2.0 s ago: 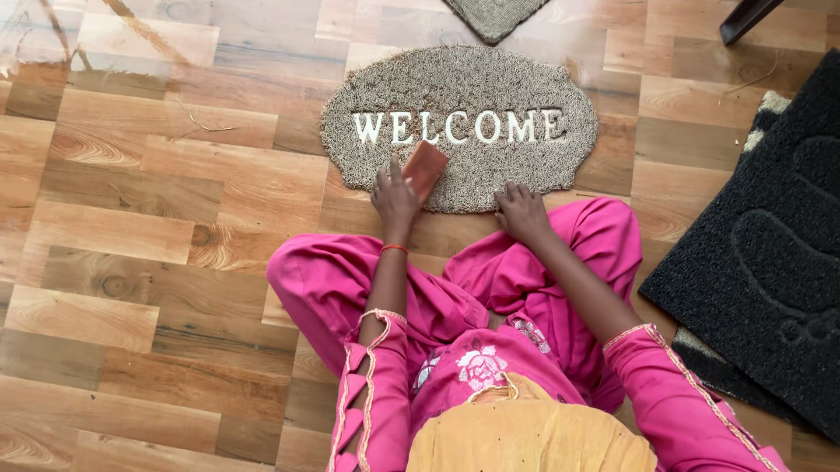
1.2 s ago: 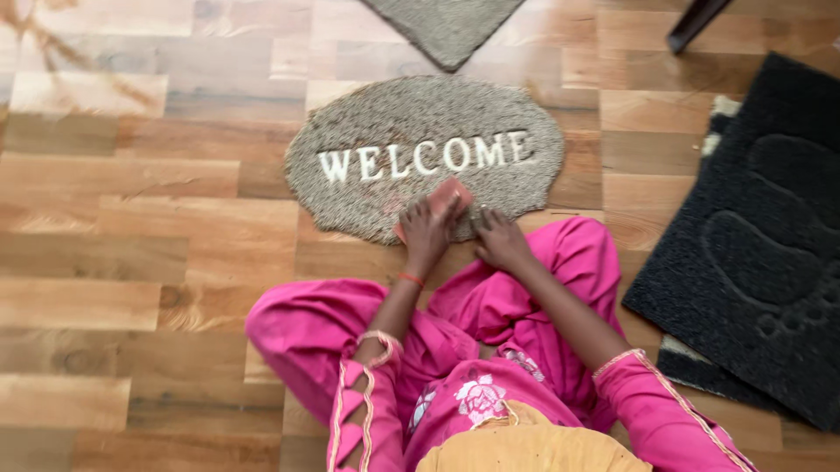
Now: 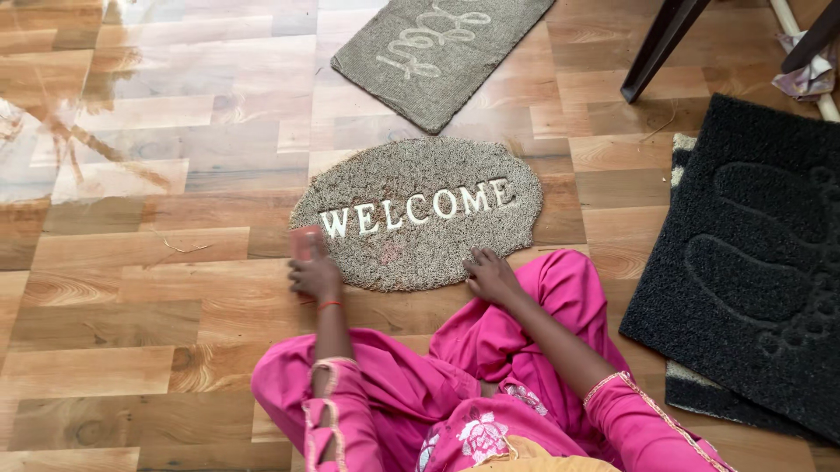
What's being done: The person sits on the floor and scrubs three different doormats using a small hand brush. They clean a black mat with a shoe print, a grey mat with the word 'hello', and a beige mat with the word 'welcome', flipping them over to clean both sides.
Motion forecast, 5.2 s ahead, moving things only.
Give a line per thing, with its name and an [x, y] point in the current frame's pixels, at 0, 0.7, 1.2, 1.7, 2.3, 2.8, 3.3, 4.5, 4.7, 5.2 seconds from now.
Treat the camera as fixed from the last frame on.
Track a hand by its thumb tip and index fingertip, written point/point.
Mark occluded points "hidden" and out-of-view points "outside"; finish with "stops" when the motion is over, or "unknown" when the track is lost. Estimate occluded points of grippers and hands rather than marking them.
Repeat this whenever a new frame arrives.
small reddish hand brush: [307, 249] [345, 240] [444, 251] [370, 238] [356, 243] [401, 245] [458, 242] [454, 236] [445, 255] [480, 191]
left hand: [318, 239]/[297, 231] [355, 244]/[342, 237] [445, 262]/[455, 242] [385, 249]/[378, 227] [376, 245]/[350, 235] [417, 266]/[397, 236] [442, 260]/[432, 246] [449, 263]/[445, 266] [438, 286]/[434, 290] [446, 294]/[418, 257]
right hand: [469, 283]/[464, 260] [471, 277]/[466, 255] [469, 280]/[467, 254] [467, 279]/[463, 253] [468, 276]/[465, 252] [466, 276]/[466, 252] [452, 282]/[462, 241] [465, 268]/[455, 234] [463, 289]/[445, 254] [485, 196]/[490, 207]

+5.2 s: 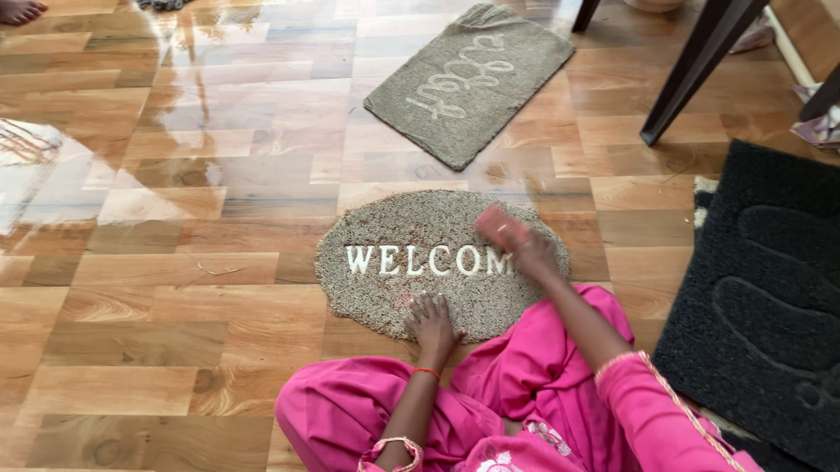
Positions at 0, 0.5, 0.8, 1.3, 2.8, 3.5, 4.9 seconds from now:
small reddish hand brush: [503, 229] [440, 272] [544, 206] [382, 254] [441, 288] [398, 265] [503, 239]
left hand: [466, 331]/[439, 292] [467, 331]/[438, 295] [469, 332]/[441, 293] [471, 331]/[439, 296] [469, 329]/[441, 287] [453, 332]/[409, 289] [459, 334]/[413, 294]
right hand: [508, 235]/[512, 246] [446, 283]/[453, 276] [527, 225]/[540, 197] [390, 271]/[376, 257] [446, 306]/[454, 278] [408, 281]/[395, 265] [488, 241]/[505, 245]

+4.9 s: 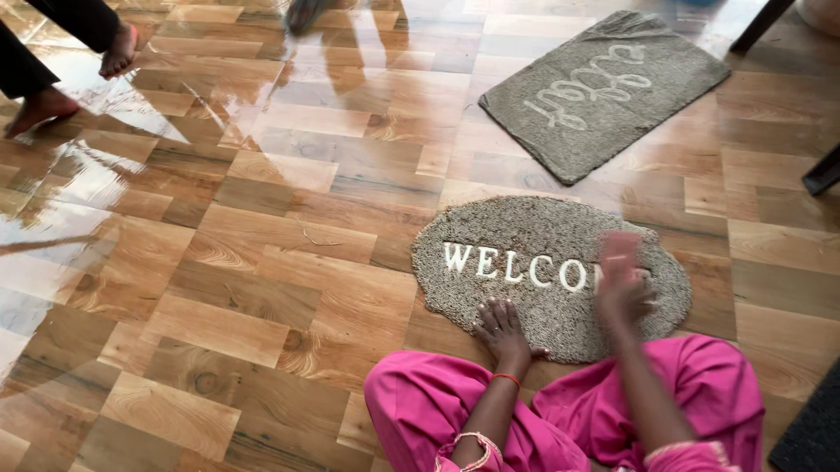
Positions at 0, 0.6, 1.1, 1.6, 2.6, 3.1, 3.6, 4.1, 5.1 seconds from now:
small reddish hand brush: [619, 260] [647, 277] [605, 286] [527, 296] [589, 246] [592, 231] [489, 229] [677, 260] [655, 288]
left hand: [548, 352]/[504, 300] [551, 355]/[506, 301] [551, 356]/[505, 302] [532, 334]/[502, 292] [552, 352]/[508, 300] [551, 350]/[507, 297] [554, 346]/[509, 296] [561, 347]/[514, 296] [461, 304]/[426, 310]
right hand: [602, 260]/[619, 267] [647, 275]/[672, 297] [623, 316]/[608, 289] [538, 321]/[531, 298] [593, 268]/[603, 266] [586, 228]/[583, 240] [497, 252]/[491, 235] [648, 276]/[682, 241] [653, 320]/[681, 287]

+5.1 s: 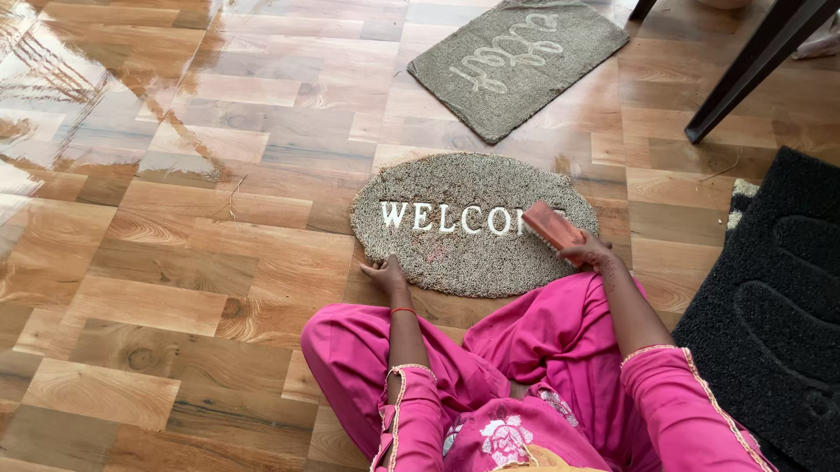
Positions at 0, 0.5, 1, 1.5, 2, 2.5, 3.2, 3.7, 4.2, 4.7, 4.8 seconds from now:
oval beige welcome doormat: [474, 223] [473, 225] [482, 213] [471, 164] [463, 179] [461, 180] [470, 225] [489, 219] stops
small reddish hand brush: [555, 231] [560, 226] [598, 161] [651, 110] [546, 193] [536, 217] [522, 230] [466, 250] [503, 211] [503, 204] [574, 195]
left hand: [392, 253]/[361, 262] [405, 248]/[390, 256] [394, 212]/[385, 212] [377, 167]/[361, 158] [435, 237]/[413, 234] [430, 234]/[426, 240] [429, 258]/[394, 248] [449, 291]/[410, 258] [453, 290]/[414, 257] [456, 291]/[420, 254] [456, 289]/[420, 252]
right hand: [551, 255]/[577, 230] [557, 248]/[586, 221] [609, 189]/[621, 181] [635, 128]/[627, 140] [546, 215]/[560, 208] [534, 237]/[559, 222] [527, 262]/[537, 221] [479, 278]/[467, 254] [499, 229]/[506, 232] [507, 220]/[514, 219] [564, 203]/[585, 198]

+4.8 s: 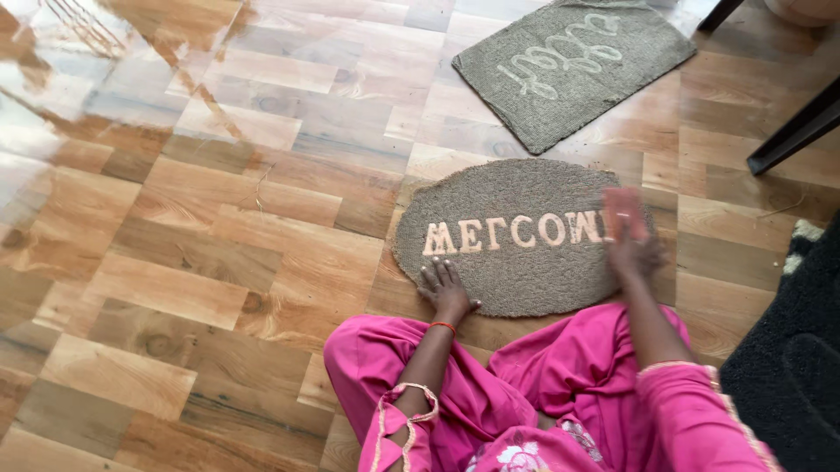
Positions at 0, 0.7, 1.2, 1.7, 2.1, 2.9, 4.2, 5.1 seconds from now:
small reddish hand brush: [625, 216] [460, 221] [636, 199] [421, 207] [585, 200] [513, 272] [701, 252] [703, 276]
left hand: [483, 303]/[447, 260] [485, 304]/[451, 259] [483, 304]/[449, 259] [483, 302]/[455, 257] [487, 304]/[455, 255] [486, 299]/[453, 252] [450, 257]/[410, 238] [416, 254]/[407, 251]
right hand: [613, 225]/[636, 220] [469, 243]/[460, 229] [612, 215]/[642, 196] [428, 232]/[422, 216] [576, 221]/[592, 210] [526, 306]/[517, 277] [666, 275]/[717, 256] [627, 269]/[678, 263]

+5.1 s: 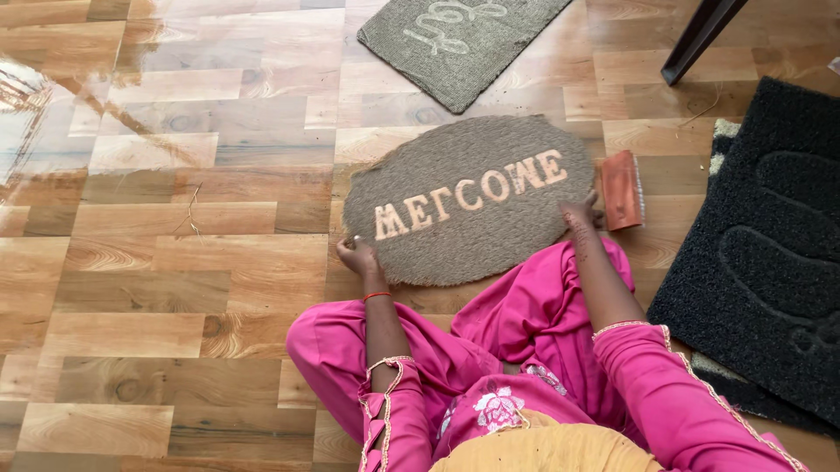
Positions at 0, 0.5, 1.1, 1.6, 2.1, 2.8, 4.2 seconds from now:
oval beige welcome doormat: [469, 199] [459, 211] outside [433, 53] stops
small reddish hand brush: [621, 190] [621, 190] [618, 173] [616, 159] [625, 177] [650, 244] [650, 244]
left hand: [356, 237]/[347, 236] [354, 255]/[345, 257] [394, 81]/[346, 63] [454, 247]/[416, 214] [454, 239]/[419, 213] [430, 237]/[405, 217] [440, 248]/[422, 239]
right hand: [557, 203]/[601, 187] [565, 178]/[562, 171] outside [600, 190]/[628, 170] [623, 188]/[647, 186] [683, 300]/[715, 293] [801, 339]/[779, 346]

